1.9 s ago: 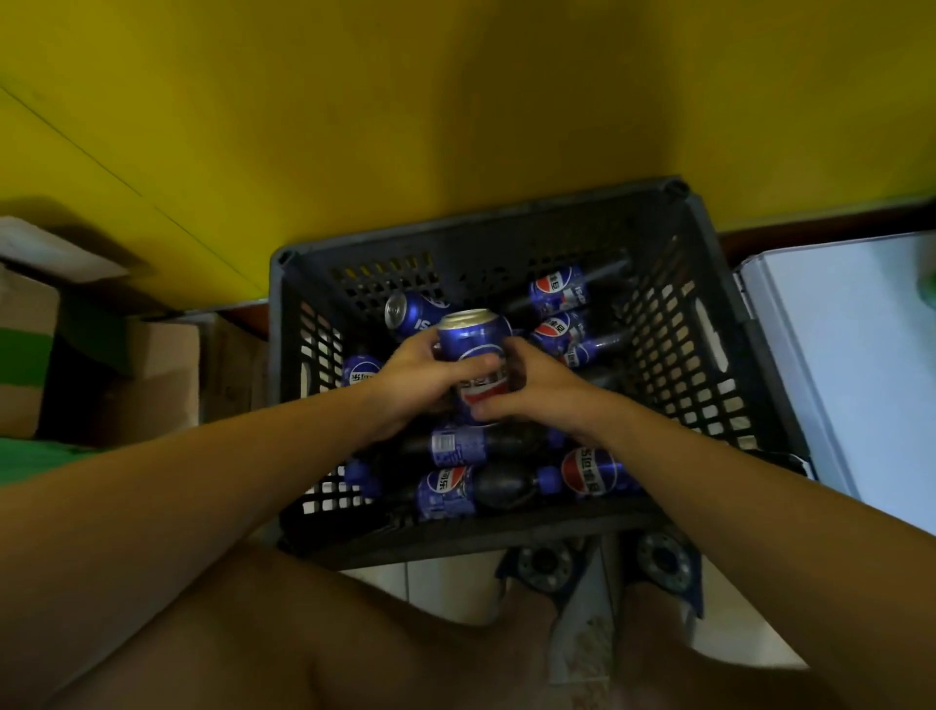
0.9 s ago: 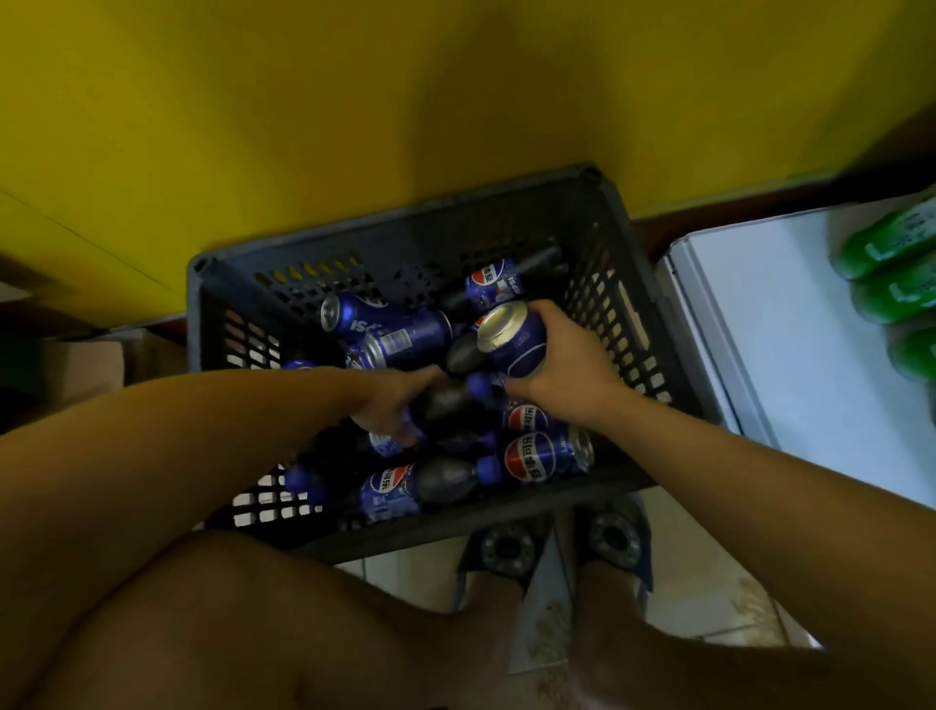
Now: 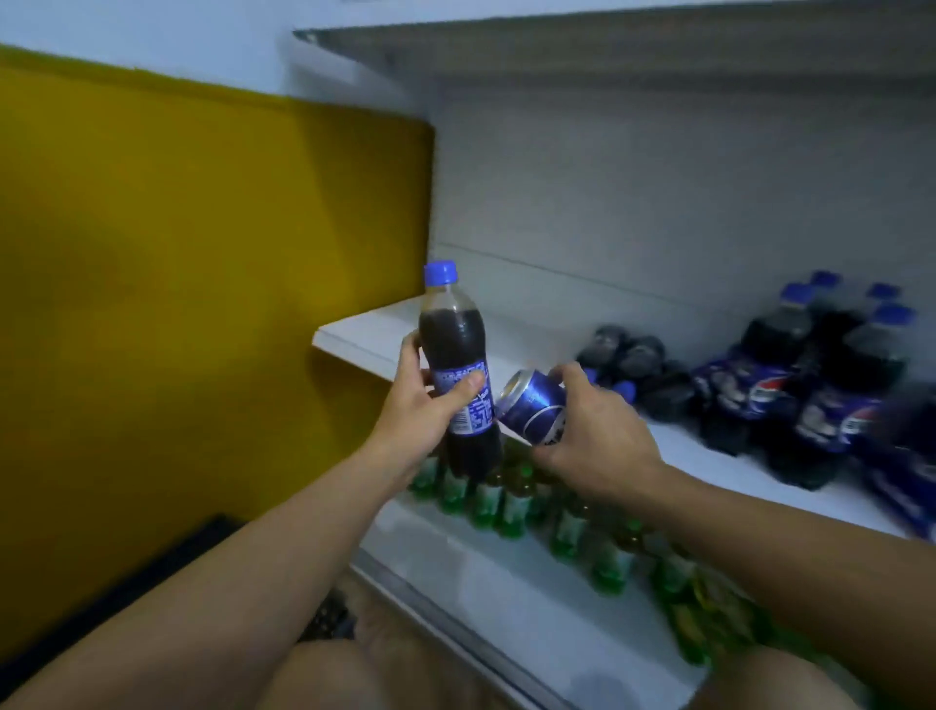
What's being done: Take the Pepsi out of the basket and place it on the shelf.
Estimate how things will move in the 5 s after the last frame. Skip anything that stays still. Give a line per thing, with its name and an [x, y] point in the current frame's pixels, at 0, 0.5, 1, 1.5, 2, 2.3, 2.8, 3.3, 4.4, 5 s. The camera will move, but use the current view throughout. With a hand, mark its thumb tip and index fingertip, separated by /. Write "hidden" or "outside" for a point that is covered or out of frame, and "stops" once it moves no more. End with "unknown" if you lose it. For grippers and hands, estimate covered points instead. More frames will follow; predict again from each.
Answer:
blue Pepsi can: [532, 407] [768, 428] [851, 466] outside outside outside hidden hidden hidden hidden
Pepsi bottle with blue cap: [459, 373] [648, 348] [669, 346] [674, 353] stops
blue Pepsi can: outside outside outside outside outside outside outside outside [107, 706] [141, 433]
Pepsi bottle with blue cap: hidden hidden hidden hidden hidden hidden hidden hidden [232, 705] [273, 449]
left hand: [479, 384]/[449, 335] [672, 359]/[641, 306] [695, 375]/[649, 318] outside outside outside [421, 288]/[458, 297] outside [139, 705]/[94, 689] [160, 404]/[118, 401]
right hand: [534, 447]/[549, 386] [761, 464]/[801, 401] [848, 505]/[892, 447] outside outside outside [504, 460]/[497, 388] [48, 651]/[22, 587] outside/[235, 691] [278, 486]/[294, 443]

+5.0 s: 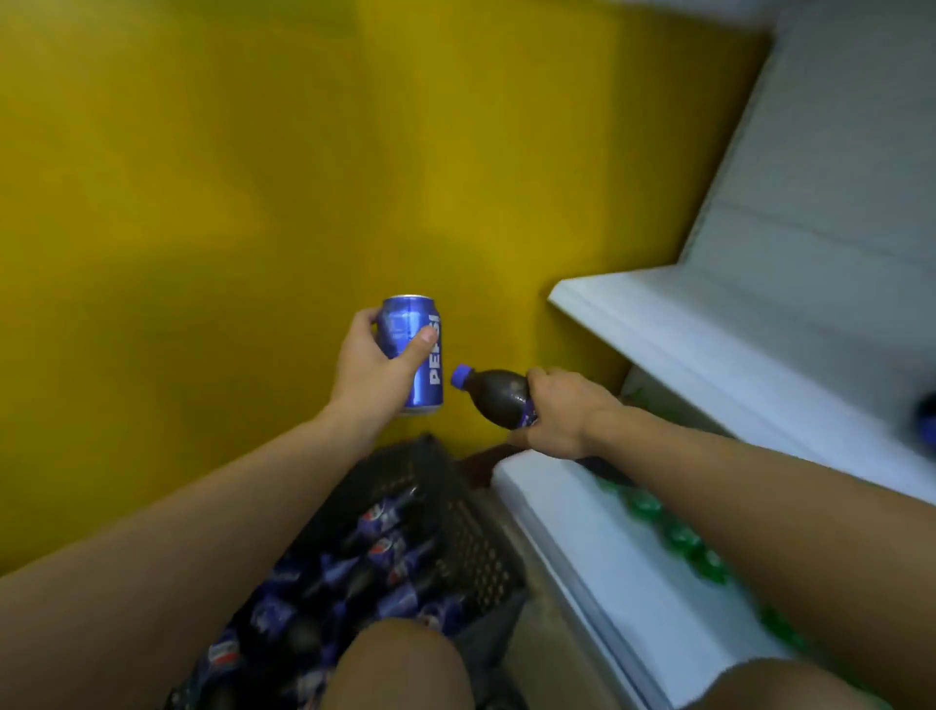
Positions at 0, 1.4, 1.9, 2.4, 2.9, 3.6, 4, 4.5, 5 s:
blue Pepsi can: [412, 351] [893, 309] hidden hidden hidden hidden hidden hidden hidden
Pepsi bottle with blue cap: [512, 401] [894, 327] stops
blue Pepsi can: [433, 617] [433, 617] [433, 617] [433, 617] [433, 617] [433, 617] [433, 617] [433, 617] [434, 636]
left hand: [431, 327]/[396, 314] outside/[903, 223] unknown
right hand: [507, 440]/[528, 399] [899, 377]/[871, 313] unknown

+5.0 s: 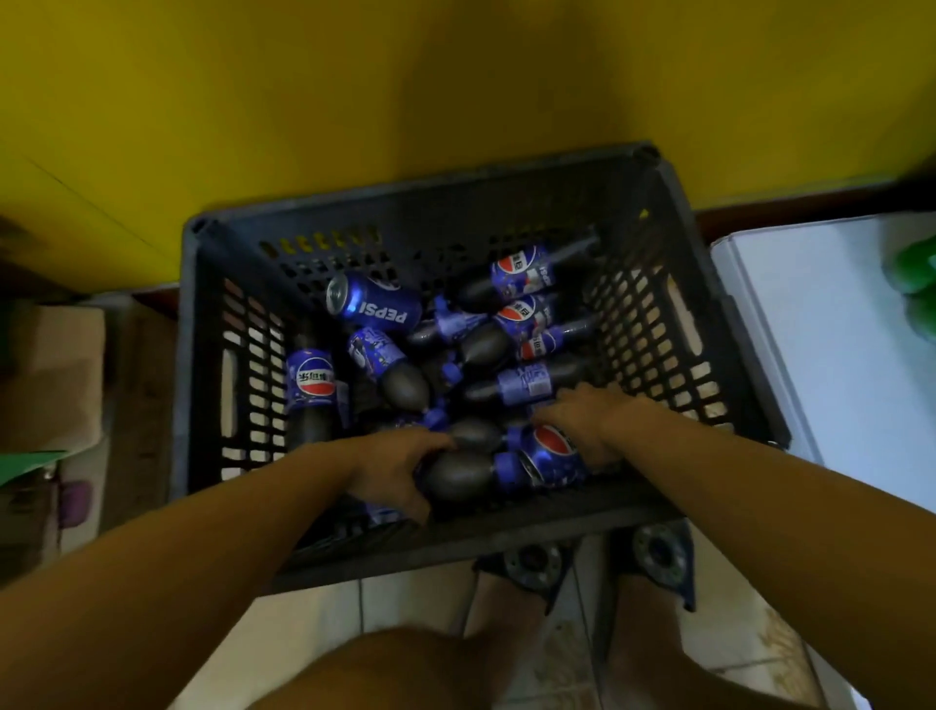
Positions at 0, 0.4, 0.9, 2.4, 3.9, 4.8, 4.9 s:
Pepsi bottle with blue cap: [427, 480] [386, 377] hidden hidden hidden hidden hidden
blue Pepsi can: [553, 451] [548, 389] hidden hidden hidden hidden hidden
left hand: [423, 514]/[457, 457] [419, 392]/[419, 317] unknown
right hand: [590, 466]/[534, 420] [583, 435]/[548, 339] unknown

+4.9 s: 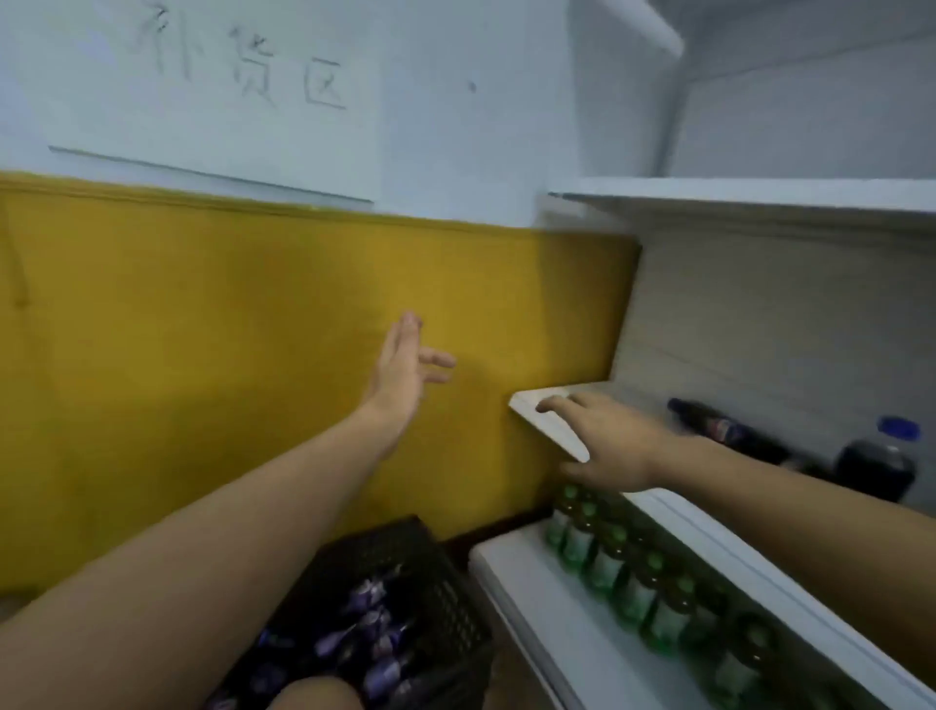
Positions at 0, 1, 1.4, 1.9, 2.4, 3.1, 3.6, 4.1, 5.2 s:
blue Pepsi can: hidden [250, 659] [250, 659] [255, 659] [260, 660] [331, 542] [613, 497] outside outside
Pepsi bottle with blue cap: hidden [353, 623] [355, 633] [305, 604] [231, 633] [252, 566] [545, 446] [754, 468] [799, 482]
left hand: [409, 316]/[427, 322] [345, 617]/[329, 611] [366, 645]/[346, 642] [316, 629]/[309, 606] [253, 658]/[244, 640] [289, 575]/[273, 569] [582, 461]/[565, 446] [803, 478]/[761, 455] outside
right hand: [555, 467]/[537, 401] [377, 631]/[367, 606] [372, 654]/[356, 607] [289, 609]/[298, 601] [271, 691]/[270, 631] [337, 575]/[341, 528] [612, 534]/[623, 468] [913, 623]/outside outside

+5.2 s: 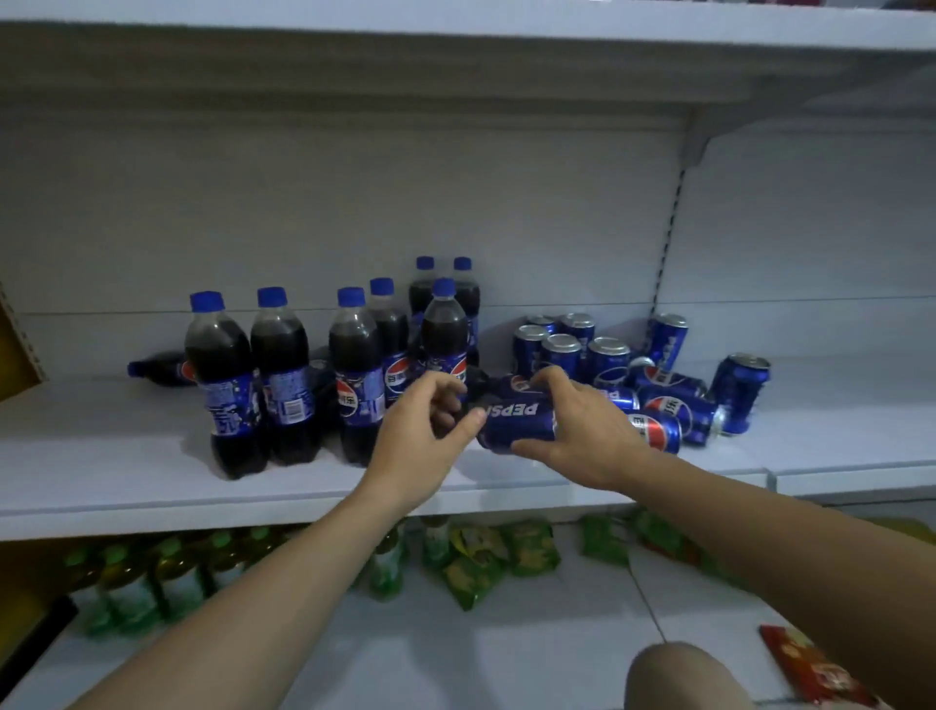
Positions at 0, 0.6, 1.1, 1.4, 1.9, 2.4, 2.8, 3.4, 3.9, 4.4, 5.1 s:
blue Pepsi can: [516, 419] [567, 417] hidden hidden hidden hidden hidden hidden hidden hidden [563, 414]
Pepsi bottle with blue cap: outside outside outside outside outside outside outside outside outside hidden [170, 409]
Pepsi bottle with blue cap: outside outside outside outside outside outside outside outside outside outside [370, 446]
left hand: [477, 412]/[466, 396] [477, 408]/[484, 393] outside/[9, 471] unknown
right hand: [510, 448]/[529, 383] [542, 422]/[540, 358] [169, 576]/[130, 499] outside outside outside outside outside outside outside [379, 488]/[368, 404]

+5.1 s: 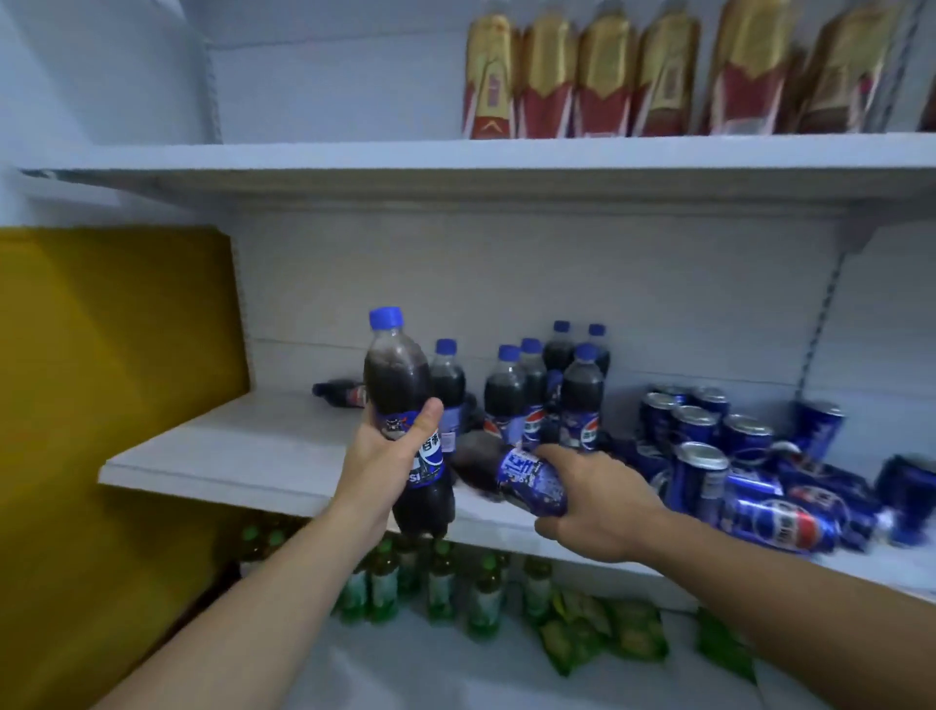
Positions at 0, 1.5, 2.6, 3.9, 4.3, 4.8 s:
Pepsi bottle with blue cap: [407, 425] [573, 431] [573, 431] hidden hidden hidden
Pepsi bottle with blue cap: [529, 480] [727, 473] [630, 441] hidden hidden hidden
left hand: [441, 407]/[425, 389] [606, 417]/[605, 414] [526, 459]/[532, 441] outside outside outside
right hand: [535, 518]/[528, 444] [719, 505]/[723, 440] [640, 411]/[610, 401] outside outside outside

